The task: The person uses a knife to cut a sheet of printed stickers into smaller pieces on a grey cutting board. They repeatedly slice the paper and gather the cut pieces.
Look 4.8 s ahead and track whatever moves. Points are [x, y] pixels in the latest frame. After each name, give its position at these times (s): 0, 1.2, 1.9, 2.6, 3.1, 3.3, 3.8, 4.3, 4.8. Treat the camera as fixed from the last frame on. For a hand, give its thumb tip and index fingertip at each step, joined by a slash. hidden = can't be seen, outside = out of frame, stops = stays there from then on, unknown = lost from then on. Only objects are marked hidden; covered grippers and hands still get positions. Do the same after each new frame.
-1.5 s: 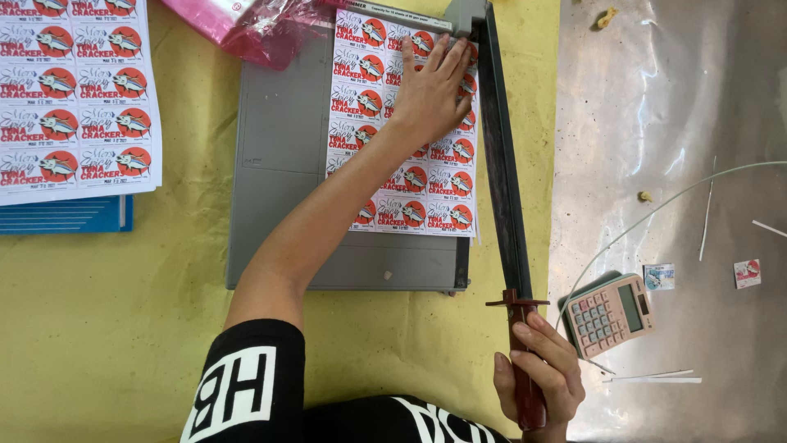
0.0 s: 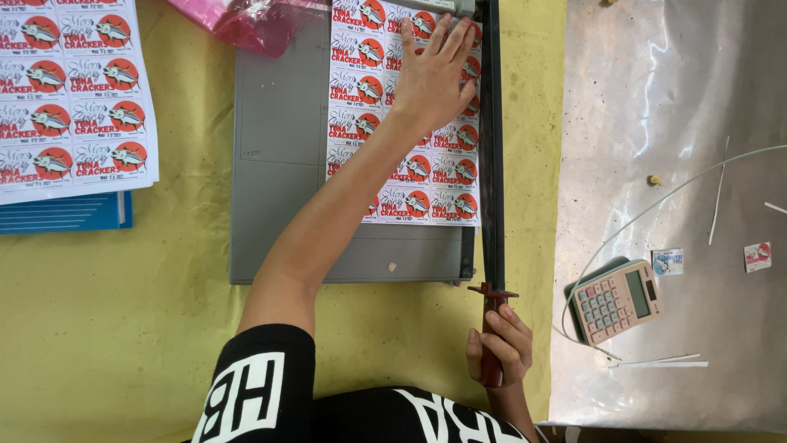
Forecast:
paper cutter blade arm with dark red handle: [493, 209] [579, 212] [564, 203] [564, 203] [564, 203] [564, 203] [580, 164] [597, 123] [570, 169]
sheet of red and white tuna cracker stickers: [405, 113] [397, 132] [426, 152] [646, 241] [416, 204] [412, 167] [418, 115] [447, 102] [448, 105]
left hand: [469, 82]/[467, 27] [441, 86]/[432, 41] [335, 407]/[355, 385] [262, 251]/[253, 219] [417, 211]/[420, 161] [411, 171]/[411, 129] [426, 91]/[419, 39] [458, 79]/[450, 19] [458, 83]/[451, 23]
right hand: [476, 329]/[487, 337] [616, 367]/[676, 325] [490, 206]/[552, 180] [698, 335]/[713, 334] [509, 297]/[525, 266] [524, 302]/[608, 276] unknown

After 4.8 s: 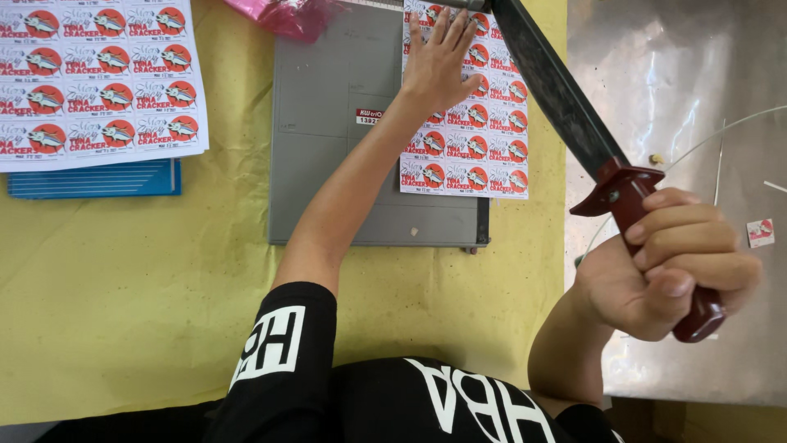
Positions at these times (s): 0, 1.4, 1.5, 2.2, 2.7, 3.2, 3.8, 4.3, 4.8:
paper cutter blade arm with dark red handle: [593, 145] [531, 182] [525, 183] [515, 186] [508, 187] [504, 186] [502, 188] [514, 193] [623, 100]
sheet of red and white tuna cracker stickers: [465, 98] [462, 98] [463, 99] [465, 102] [464, 104] [466, 105] [463, 107] [469, 113] [482, 112]
right hand: [689, 271]/[679, 264] [536, 308]/[540, 307] [526, 307]/[532, 307] [506, 306]/[512, 309] [494, 305]/[503, 313] [488, 302]/[498, 310] [484, 299]/[493, 311] [512, 306]/[519, 314] [780, 233]/[731, 226]

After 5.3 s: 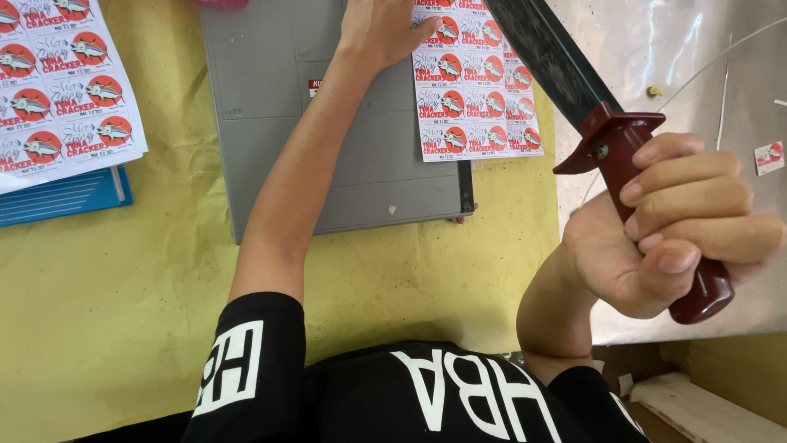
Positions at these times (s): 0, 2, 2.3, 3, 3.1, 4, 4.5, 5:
paper cutter blade arm with dark red handle: [575, 89] [489, 153] [485, 153] [480, 158] [480, 159] [554, 117] [626, 54] [591, 63]
sheet of red and white tuna cracker stickers: [473, 64] [472, 66] [472, 66] [472, 75] [472, 75] [479, 69] [481, 94] [361, 55]
left hand: [435, 25]/[412, 8] [442, 55]/[413, 13] [451, 85]/[424, 6] [443, 137]/[428, 17] [442, 137]/[428, 17] [452, 132]/[444, 27] [473, 161]/[484, 126] [389, 91]/[381, 33]
right hand: [684, 246]/[679, 233] [483, 268]/[489, 277] [479, 269]/[486, 279] [475, 272]/[481, 282] [474, 272]/[481, 282] [587, 277]/[593, 253] [699, 178]/[698, 162] [689, 186]/[701, 160]

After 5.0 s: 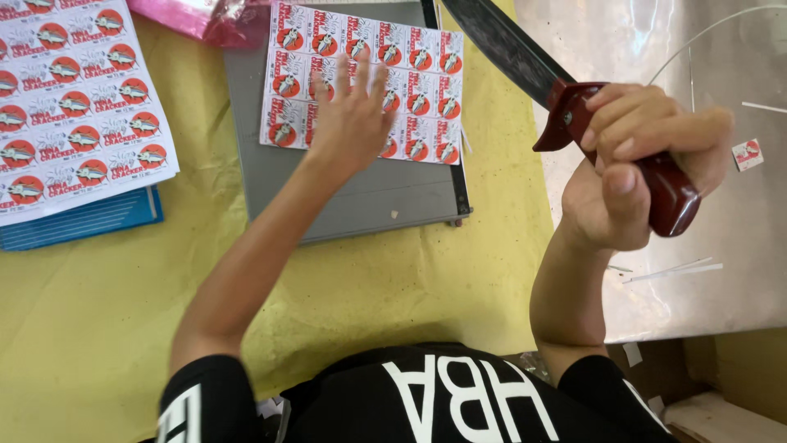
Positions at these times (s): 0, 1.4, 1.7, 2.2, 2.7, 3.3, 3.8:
paper cutter blade arm with dark red handle: [535, 71] [516, 99] [509, 106] [487, 138] [479, 147] [483, 148] [517, 70]
sheet of red and white tuna cracker stickers: [363, 84] [384, 60] [385, 61] [382, 59] [381, 58] [374, 60] [380, 69]
left hand: [388, 113]/[379, 64] [429, 33]/outside [430, 33]/outside [428, 32]/[425, 1] [428, 34]/[423, 1] [433, 36]/outside [398, 54]/[386, 12]
right hand: [623, 165]/[639, 146] [561, 217]/[570, 214] [546, 230]/[554, 227] [492, 256]/[506, 256] [477, 261]/[492, 265] [488, 271]/[504, 264] [600, 188]/[617, 174]

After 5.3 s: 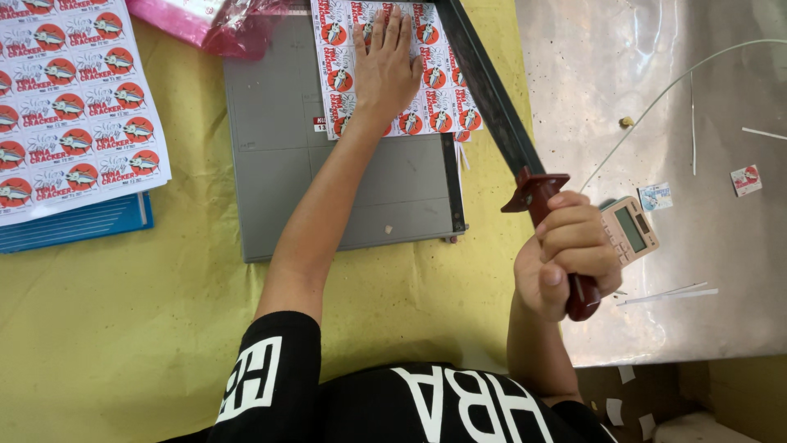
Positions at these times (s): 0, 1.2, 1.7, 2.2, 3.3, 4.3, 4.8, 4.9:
paper cutter blade arm with dark red handle: [510, 138] [485, 166] [484, 170] [472, 174] [538, 122] [529, 147] [499, 170] [497, 171]
sheet of red and white tuna cracker stickers: [393, 69] [396, 73] [391, 74] [386, 75] [419, 75] hidden hidden [419, 72]
right hand: [548, 267]/[555, 263] [485, 283]/[500, 285] [483, 286]/[498, 289] [468, 290]/[482, 288] [602, 240]/[607, 215] [559, 264]/[574, 252] [503, 279]/[519, 283] [499, 282]/[516, 286]

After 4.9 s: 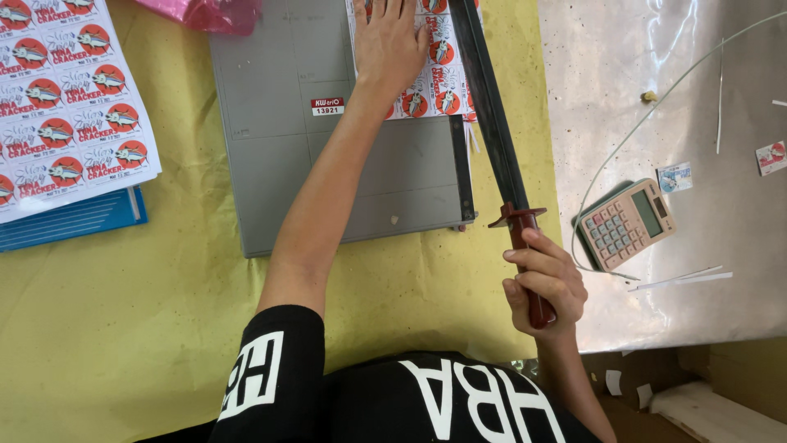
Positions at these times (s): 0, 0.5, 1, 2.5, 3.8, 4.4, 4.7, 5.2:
paper cutter blade arm with dark red handle: [503, 156] [494, 163] [494, 160] [537, 98] [498, 145] [492, 149] stops
right hand: [505, 273]/[522, 277] [490, 280]/[511, 284] [490, 279]/[507, 285] [583, 223]/[600, 204] [507, 263]/[521, 262] [498, 266]/[513, 266] [493, 268]/[507, 269] [492, 274]/[508, 262]

